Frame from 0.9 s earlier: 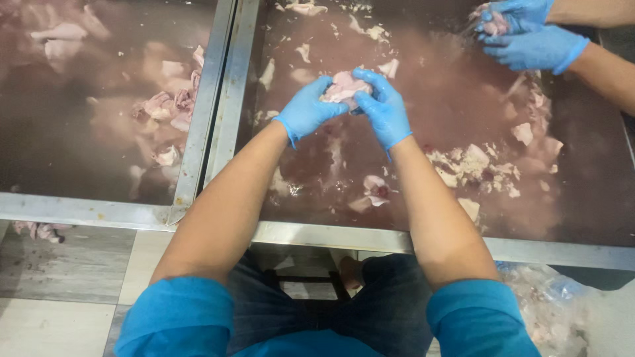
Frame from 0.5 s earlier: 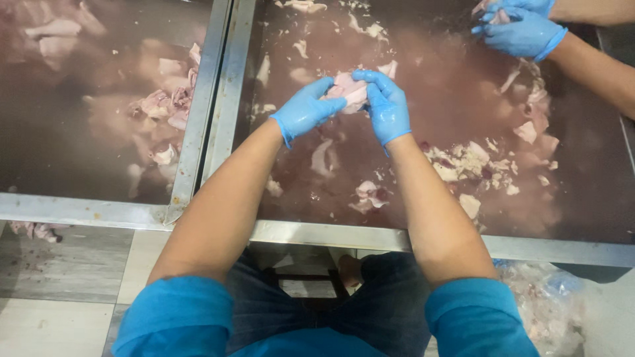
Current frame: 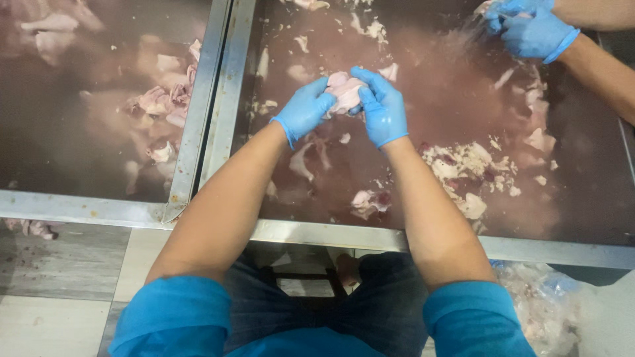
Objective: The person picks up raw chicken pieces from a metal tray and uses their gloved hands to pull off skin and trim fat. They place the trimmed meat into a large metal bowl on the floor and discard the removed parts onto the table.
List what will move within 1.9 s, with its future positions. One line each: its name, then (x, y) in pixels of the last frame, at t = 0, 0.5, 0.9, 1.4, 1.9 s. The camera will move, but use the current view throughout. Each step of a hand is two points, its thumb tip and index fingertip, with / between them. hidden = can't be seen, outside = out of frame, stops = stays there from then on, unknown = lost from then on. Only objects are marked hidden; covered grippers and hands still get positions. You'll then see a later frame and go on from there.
raw pink chicken piece: (343, 92) (355, 109) (366, 99) (355, 97) (339, 98)
left hand: (333, 101)/(341, 84) (352, 113)/(355, 122) (343, 96)/(354, 107) (333, 93)/(341, 84) (339, 98)/(342, 95)
right hand: (359, 91)/(354, 73) (372, 82)/(361, 85) (397, 71)/(387, 82) (370, 92)/(370, 96) (338, 102)/(347, 98)

